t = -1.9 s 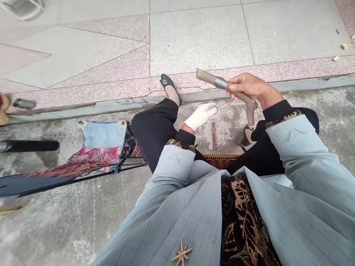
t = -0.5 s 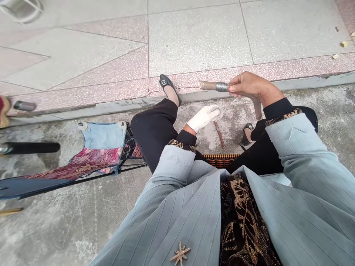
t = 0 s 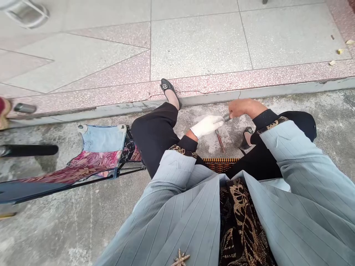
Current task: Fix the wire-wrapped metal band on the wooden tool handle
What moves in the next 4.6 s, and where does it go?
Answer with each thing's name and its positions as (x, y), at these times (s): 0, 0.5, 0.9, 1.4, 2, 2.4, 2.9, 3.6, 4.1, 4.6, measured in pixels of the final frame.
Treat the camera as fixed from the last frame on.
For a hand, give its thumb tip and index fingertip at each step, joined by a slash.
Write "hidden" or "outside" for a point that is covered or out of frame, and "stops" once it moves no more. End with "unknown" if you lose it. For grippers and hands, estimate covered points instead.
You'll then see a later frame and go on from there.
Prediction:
bent wooden handle with wire-wrapped band: (231, 115) (229, 97) (230, 94) (229, 121) (235, 80) (233, 94) (229, 126) (227, 95) (232, 117) (229, 107)
thin reddish-brown metal tool: (219, 139) (220, 138) (222, 137) (222, 137) (222, 133) (224, 132) (223, 132) (223, 132) (223, 131) hidden
left hand: (223, 123)/(221, 128) (221, 112)/(219, 119) (222, 119)/(221, 123) (220, 120)/(219, 124) (223, 117)/(223, 121) (222, 121)/(223, 125) (215, 113)/(216, 116) (225, 116)/(223, 121) (222, 123)/(222, 126) unknown
right hand: (231, 118)/(235, 118) (225, 102)/(227, 104) (223, 97)/(227, 98) (231, 123)/(233, 123) (230, 82)/(233, 88) (230, 98)/(233, 97) (230, 127)/(230, 127) (221, 98)/(224, 100) (233, 119)/(236, 118) (224, 112)/(225, 113)

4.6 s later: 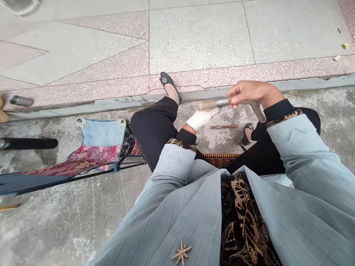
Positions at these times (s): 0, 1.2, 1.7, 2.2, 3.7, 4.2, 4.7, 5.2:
bent wooden handle with wire-wrapped band: (230, 101) (231, 121) (230, 84) (232, 98) (234, 116) (235, 86) (229, 99) (233, 95)
right hand: (225, 107)/(226, 108) (233, 126)/(233, 125) (224, 88)/(228, 88) (232, 102)/(233, 100) (235, 118)/(239, 118) (229, 92)/(232, 92) (229, 103)/(230, 102) (229, 101)/(230, 100)

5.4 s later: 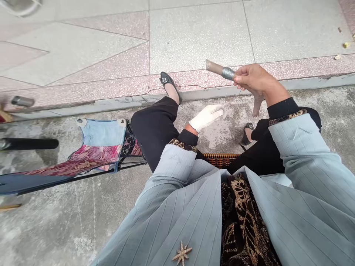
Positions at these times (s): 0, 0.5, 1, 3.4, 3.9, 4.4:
bent wooden handle with wire-wrapped band: (236, 77) (235, 105) (229, 84) (230, 113) (231, 97) (232, 121)
thin reddish-brown metal tool: (215, 126) (213, 126) (203, 130) (210, 132) (208, 134) (206, 134)
left hand: (225, 112)/(223, 118) (222, 112)/(221, 115) (220, 108)/(218, 113) (218, 108)/(218, 113) (225, 114)/(222, 119) (216, 108)/(215, 111)
right hand: (229, 78)/(234, 82) (235, 108)/(236, 107) (223, 89)/(224, 88) (229, 116)/(228, 116) (231, 100)/(233, 98) (232, 126)/(235, 124)

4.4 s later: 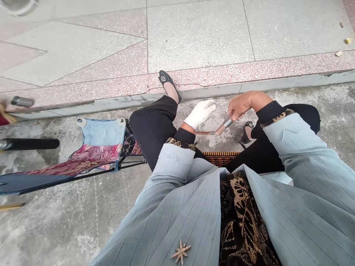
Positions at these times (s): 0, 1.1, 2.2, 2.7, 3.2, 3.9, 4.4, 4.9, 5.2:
bent wooden handle with wire-wrapped band: (232, 120) (232, 97) (233, 95) (231, 116) (228, 87) (231, 116) (233, 80) (227, 116) (226, 106)
left hand: (216, 106)/(215, 110) (221, 106)/(219, 111) (225, 109)/(222, 115) (217, 105)/(215, 109) (227, 110)/(223, 117) (216, 105)/(216, 110) unknown
right hand: (232, 124)/(235, 122) (231, 101)/(232, 100) (231, 100)/(235, 98) (231, 121)/(233, 120) (222, 91)/(225, 92) (231, 118)/(232, 118) (224, 83)/(228, 84) (229, 118)/(228, 118) (224, 110)/(223, 110)

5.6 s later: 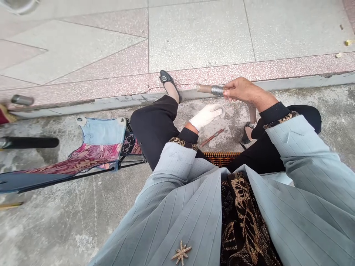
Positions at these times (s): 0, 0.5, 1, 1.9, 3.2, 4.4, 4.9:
bent wooden handle with wire-wrapped band: (226, 92) (233, 114) (232, 83) (228, 103) (231, 103) (227, 92) (227, 90)
thin reddish-brown metal tool: (212, 137) (208, 134) (207, 131) (204, 124) (207, 127) hidden (211, 125)
left hand: (227, 110)/(223, 116) (222, 115)/(221, 118) (222, 106)/(218, 111) (214, 107)/(214, 110) (218, 111)/(218, 114) (219, 109)/(217, 113) (215, 105)/(217, 108)
right hand: (219, 96)/(220, 96) (233, 116)/(235, 116) (225, 86)/(229, 89) (226, 109)/(222, 108) (228, 108)/(225, 107) (222, 96)/(225, 99) (219, 93)/(224, 95)

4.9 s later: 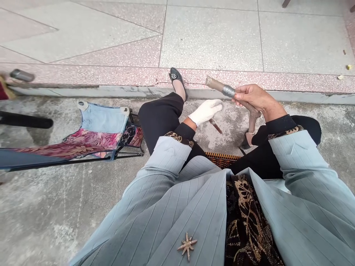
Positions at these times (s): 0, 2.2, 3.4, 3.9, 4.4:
bent wooden handle with wire-wrapped band: (236, 95) (239, 104) (233, 117) (235, 105) (239, 98)
right hand: (228, 96)/(233, 99) (234, 109)/(233, 109) (233, 121)/(231, 121) (233, 109)/(234, 107) (233, 103)/(232, 103)

